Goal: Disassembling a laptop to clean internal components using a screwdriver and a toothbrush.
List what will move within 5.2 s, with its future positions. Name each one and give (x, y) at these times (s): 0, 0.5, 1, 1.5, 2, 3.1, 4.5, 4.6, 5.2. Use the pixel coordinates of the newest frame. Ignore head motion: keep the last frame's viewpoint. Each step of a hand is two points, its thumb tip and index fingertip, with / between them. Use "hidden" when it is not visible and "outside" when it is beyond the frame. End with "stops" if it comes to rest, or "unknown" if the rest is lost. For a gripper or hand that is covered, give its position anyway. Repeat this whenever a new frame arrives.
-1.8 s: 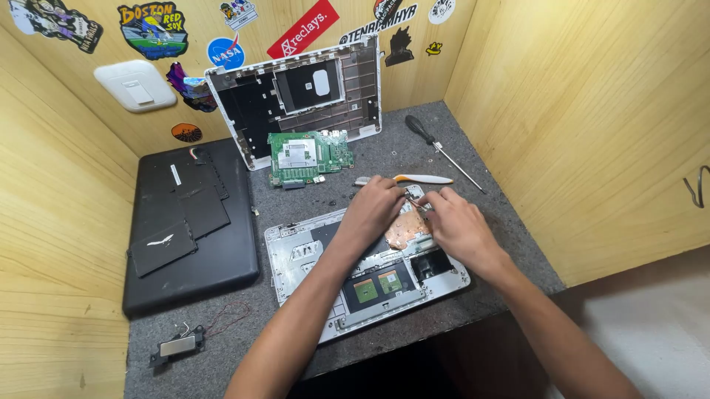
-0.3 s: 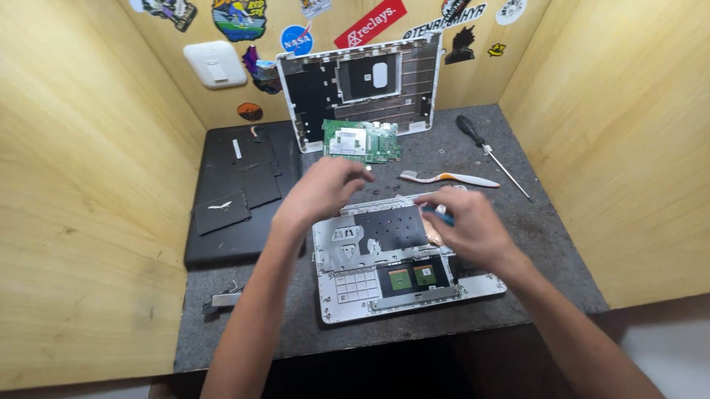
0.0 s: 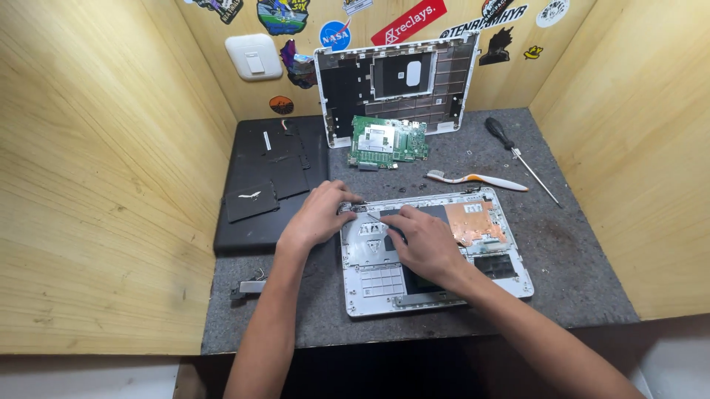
small teal screwdriver with red cap: (386, 224) (371, 220) hidden hidden hidden hidden (502, 167) (501, 165) (512, 163)
left hand: (354, 216)/(360, 200) (353, 215)/(360, 200) (355, 213)/(360, 199) (355, 209)/(360, 197) (357, 212)/(358, 202) (351, 210)/(353, 203) (375, 185)/(378, 184) (397, 194)/(396, 195) (414, 214)/(409, 194)
right hand: (392, 228)/(383, 219) (392, 234)/(379, 220) (384, 241)/(371, 215) (385, 243)/(370, 216) (364, 208)/(369, 212) (362, 196)/(371, 201) (500, 170)/(497, 162) (504, 168)/(503, 155) (460, 202)/(455, 191)

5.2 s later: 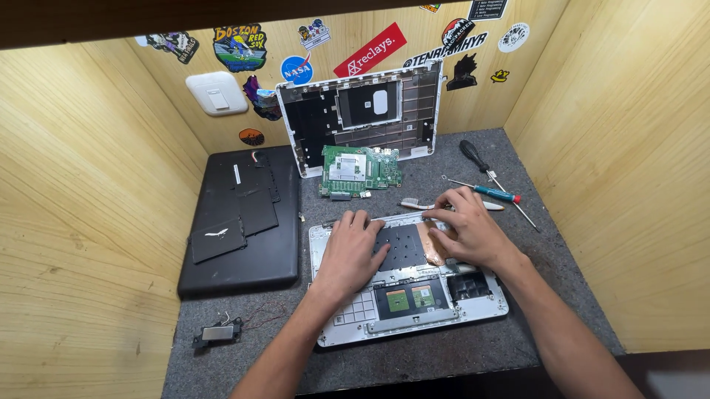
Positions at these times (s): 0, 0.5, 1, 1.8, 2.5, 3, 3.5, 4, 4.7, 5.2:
long black-handled screwdriver: (495, 180) (495, 180) (495, 180) (495, 180) (495, 180) (495, 180) (495, 180) (495, 180) (495, 180) (477, 182)
metal keyboard backplate with black and copper patches: (399, 248) (401, 254) (403, 258) (408, 257) (377, 199) (391, 205) (386, 187) (397, 150) (316, 193) (321, 188)
left hand: (384, 246)/(379, 225) (391, 253)/(385, 230) (395, 248)/(389, 229) (396, 237)/(394, 225) (348, 196)/(340, 177) (346, 196)/(332, 167) (326, 191)/(315, 171) (346, 229)/(367, 179) (328, 203)/(359, 201) (336, 197)/(368, 207)
right hand: (433, 230)/(428, 219) (429, 238)/(431, 229) (432, 227)/(438, 224) (483, 182)/(475, 210) (477, 213)/(445, 198) (471, 193)/(463, 180) (472, 185)/(464, 174) (479, 174)/(474, 164) (498, 191)/(499, 190) (503, 193)/(496, 198)

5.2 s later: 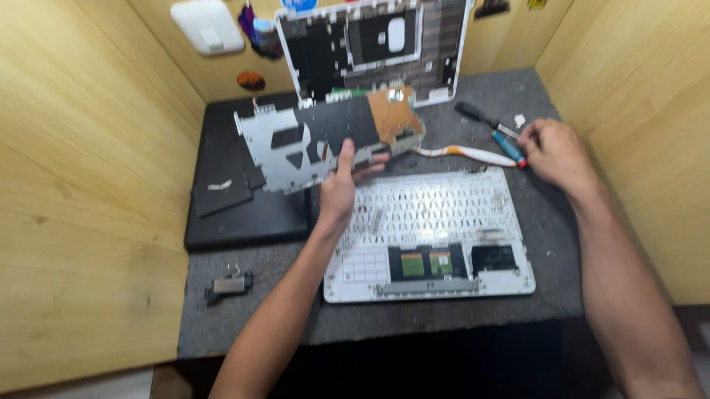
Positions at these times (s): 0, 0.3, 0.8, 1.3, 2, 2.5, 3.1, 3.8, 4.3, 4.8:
long black-handled screwdriver: (501, 129) (528, 110) (540, 88) (611, 122) (488, 147) (473, 156) (464, 156) (468, 158) (467, 154) (473, 169)
metal keyboard backplate with black and copper patches: (332, 134) (340, 136) (349, 135) (346, 138) (346, 140) (350, 142) (351, 142) (349, 152) (351, 145) (356, 147)
left hand: (348, 143)/(383, 155) (354, 147)/(392, 164) (353, 142)/(387, 159) (372, 151)/(383, 165) (356, 156)/(374, 165) (356, 152)/(387, 159) (360, 156)/(391, 167) (357, 164)/(386, 175) (361, 152)/(397, 171) (368, 160)/(404, 189)
right hand: (531, 140)/(522, 146) (540, 122)/(536, 129) (533, 109)/(524, 123) (557, 113)/(536, 124) (451, 148)/(430, 151) (432, 161)/(413, 166) (428, 165)/(409, 168) (433, 167)/(415, 172) (431, 166)/(412, 171) (427, 178)/(414, 183)

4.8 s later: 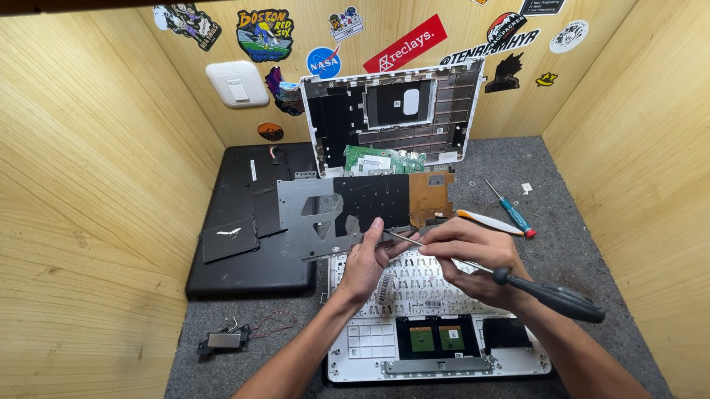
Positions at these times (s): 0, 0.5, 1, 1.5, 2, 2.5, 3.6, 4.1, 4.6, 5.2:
long black-handled screwdriver: (489, 272) (496, 254) (499, 248) (497, 257) (497, 266) (505, 257) (497, 278) (499, 269) (504, 266) (511, 270)
left hand: (376, 220)/(411, 252) (371, 230)/(389, 216) (375, 225)/(405, 219) (373, 229)/(404, 223) (376, 234)/(401, 221) (381, 234)/(404, 235) (377, 233)/(406, 232) (373, 236)/(387, 220) (376, 237)/(403, 229) (381, 230)/(414, 232)
right hand: (436, 250)/(423, 255) (432, 243)/(424, 237) (432, 241)/(431, 245) (429, 242)/(427, 238) (422, 247)/(422, 230) (430, 242)/(417, 241) (421, 254)/(436, 233) (424, 251)/(432, 238) (426, 250)/(442, 242) (447, 259)/(437, 265)

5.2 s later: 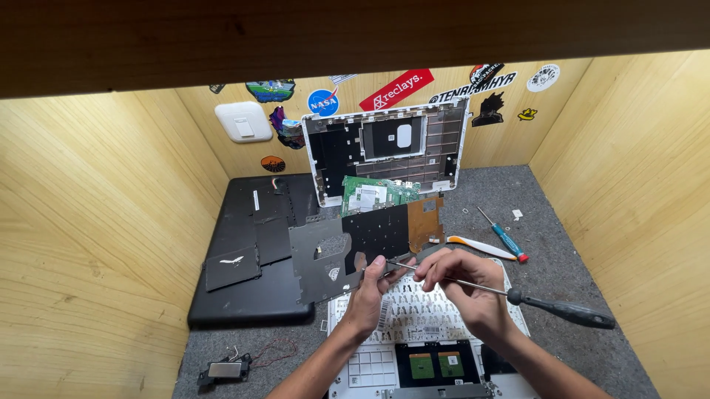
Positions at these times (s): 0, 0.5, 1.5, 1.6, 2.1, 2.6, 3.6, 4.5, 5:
long black-handled screwdriver: (504, 293) (496, 278) (502, 284) (502, 286) (498, 287) (497, 284) (511, 269) (509, 267) (526, 269)
metal keyboard backplate with black and copper patches: (368, 241) (358, 239) (354, 239) (355, 239) (356, 240) (355, 240) (336, 234) (334, 218) (337, 211)
left hand: (380, 256)/(411, 258) (375, 255)/(382, 278) (373, 252)/(406, 251) (371, 254)/(407, 257) (376, 253)/(410, 255) (380, 261)/(408, 253) (376, 248)/(383, 237) (382, 229)/(388, 225) (379, 227)/(383, 216)
right hand: (443, 284)/(433, 289) (424, 277)/(429, 274) (430, 270)/(419, 267) (429, 272)/(419, 268) (425, 273)/(415, 271) (423, 276)/(428, 271) (445, 255)/(447, 256) (443, 255)/(446, 254) (472, 241)/(471, 246)

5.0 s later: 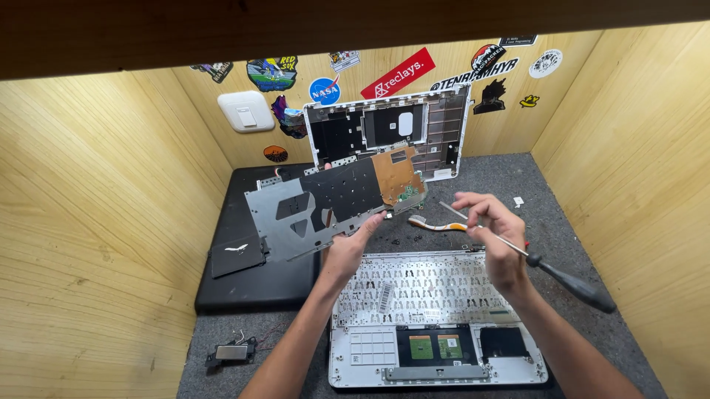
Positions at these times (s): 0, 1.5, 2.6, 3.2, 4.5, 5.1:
long black-handled screwdriver: (524, 254) (544, 168) (500, 175) (479, 193) (525, 192) (514, 196)
metal keyboard backplate with black and copper patches: (338, 199) (418, 161) (419, 170) stops
left hand: (380, 214)/(384, 204) (376, 169)/(373, 158) (371, 249)/(378, 238) (353, 256)/(356, 249) (372, 257)/(373, 249) (416, 351)/(416, 328)
right hand: (471, 227)/(470, 232) (525, 181)/(525, 178) (508, 188)/(492, 192) (487, 202)/(485, 209) (535, 205)/(535, 204) (516, 196)/(513, 198)

